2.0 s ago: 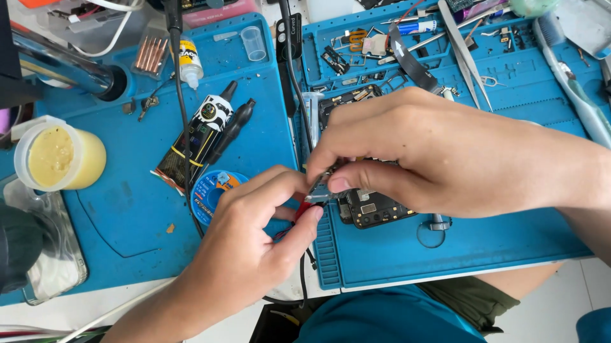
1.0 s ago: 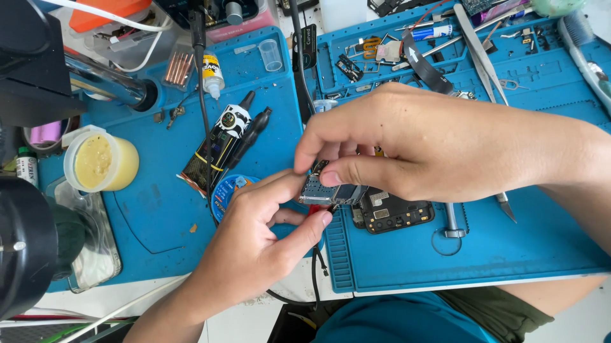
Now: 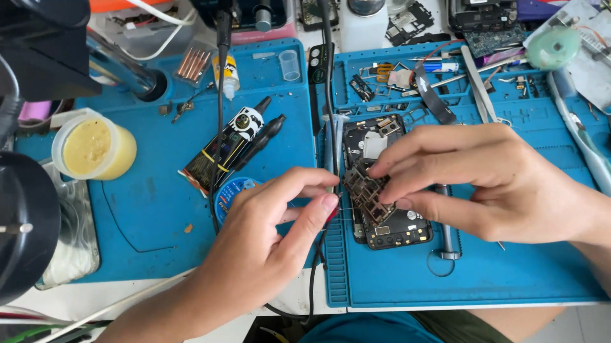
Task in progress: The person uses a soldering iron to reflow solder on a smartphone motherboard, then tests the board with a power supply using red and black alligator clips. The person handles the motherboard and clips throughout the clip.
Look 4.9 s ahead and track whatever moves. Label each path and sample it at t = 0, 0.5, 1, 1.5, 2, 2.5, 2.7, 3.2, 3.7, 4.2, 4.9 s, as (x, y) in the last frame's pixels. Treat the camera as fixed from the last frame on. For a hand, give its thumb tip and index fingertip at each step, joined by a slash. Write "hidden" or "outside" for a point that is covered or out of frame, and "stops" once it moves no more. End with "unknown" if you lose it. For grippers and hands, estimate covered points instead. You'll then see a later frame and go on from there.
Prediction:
smartphone motherboard: (368, 193) (368, 195) (369, 198) (368, 201) (366, 202) (369, 202) (370, 201) (367, 199) (366, 203) (371, 219) (367, 255)
red alligator clip: (332, 213) (326, 212) (337, 222) (342, 232) (339, 241) stops
black alligator clip: (330, 212) (318, 205) (323, 208) (335, 210) (335, 219) (334, 228) stops
left hand: (331, 201)/(341, 183) (340, 219)/(336, 207) (335, 218)/(337, 196) (344, 213)/(343, 166) (343, 206)/(350, 200) (340, 202)/(350, 200) (341, 202)/(347, 199) (330, 195)/(347, 205) (340, 206)/(347, 200) (345, 216)/(353, 212) (357, 239)/(364, 237)
right hand: (403, 199)/(380, 201) (412, 217)/(389, 209) (411, 219)/(394, 213) (409, 208)/(394, 206) (404, 210)/(388, 205) (407, 206)/(396, 195) (411, 206)/(396, 190) (408, 206)/(395, 188) (408, 212)/(395, 191) (409, 228)/(390, 202) (391, 277)/(375, 233)

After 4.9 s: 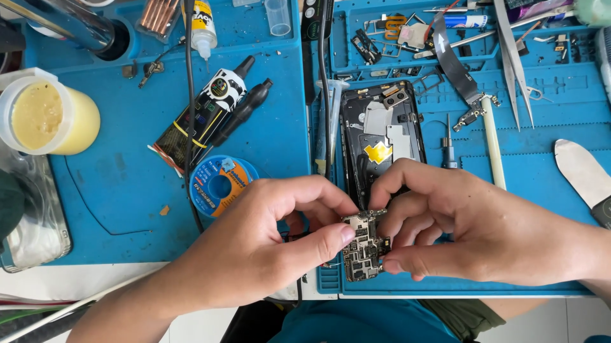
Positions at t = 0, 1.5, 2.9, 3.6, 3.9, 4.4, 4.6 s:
smartphone motherboard: (364, 245) (400, 189) (395, 197) (385, 186) (388, 199) (399, 220) (402, 218)
left hand: (353, 229)/(361, 225) (360, 218)/(372, 201) (361, 214)/(370, 197) (351, 198)/(357, 175) (342, 160)/(351, 145) (349, 188)/(382, 205) (358, 189)/(355, 203)
right hand: (389, 268)/(373, 218) (427, 194)/(422, 180) (426, 208)/(426, 199) (412, 189)/(407, 175) (417, 199)/(413, 187) (420, 221)/(418, 213) (420, 222)/(421, 213)

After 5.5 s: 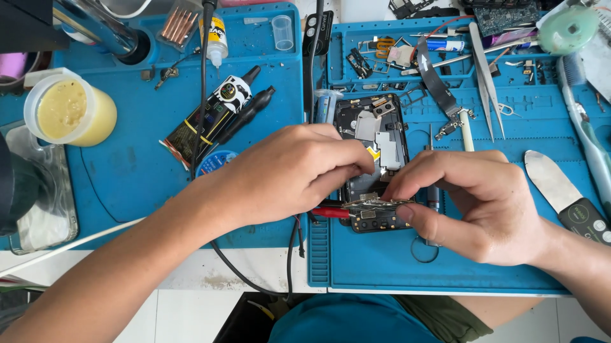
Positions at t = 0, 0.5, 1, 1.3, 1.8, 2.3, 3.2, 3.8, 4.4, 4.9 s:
smartphone motherboard: (377, 203) (375, 196) (372, 196) (368, 189) (366, 188) (367, 190) (367, 189) (368, 191) (366, 193) (371, 192)
left hand: (355, 172)/(372, 172) (348, 168)/(353, 157) (330, 176)/(345, 158) (332, 177)/(344, 172) (340, 189)/(341, 174) (343, 176)/(339, 173) (347, 179)/(352, 170) (347, 178)/(351, 176) (335, 183)/(344, 159) (307, 202)/(332, 135)
right hand: (398, 210)/(397, 199) (400, 200)/(395, 187) (397, 198)/(393, 186) (396, 199)/(392, 185) (393, 202)/(392, 187) (392, 208)/(390, 191) (392, 210)/(390, 191) (389, 212)/(388, 197) (392, 210)/(392, 195) (393, 206)/(394, 193)

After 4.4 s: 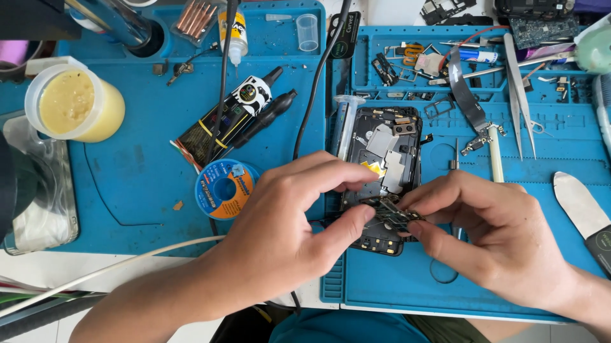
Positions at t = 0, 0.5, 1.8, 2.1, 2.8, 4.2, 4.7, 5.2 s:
smartphone motherboard: (393, 214) (394, 211) (396, 217) (394, 216) (395, 216) (386, 208) (387, 203) (387, 200)
black alligator clip: hidden (351, 214) (362, 218) (363, 217) (364, 217) hidden hidden hidden
opened black smartphone chassis: (381, 179) (381, 179) (381, 179) (381, 179) (381, 179) (389, 164) stops
left hand: (367, 206)/(375, 179) (328, 219)/(361, 151) (342, 189)/(349, 148) (343, 190)/(351, 150) (348, 186)/(353, 158) (348, 167)/(354, 155) (351, 161)/(366, 141) (346, 170)/(354, 161)
right hand: (416, 232)/(418, 216) (418, 227)/(420, 214) (420, 230)/(421, 220) (418, 227)/(421, 219) (418, 228)/(422, 218) (410, 231)/(417, 221) (407, 224)/(419, 215) (406, 221)/(420, 214)

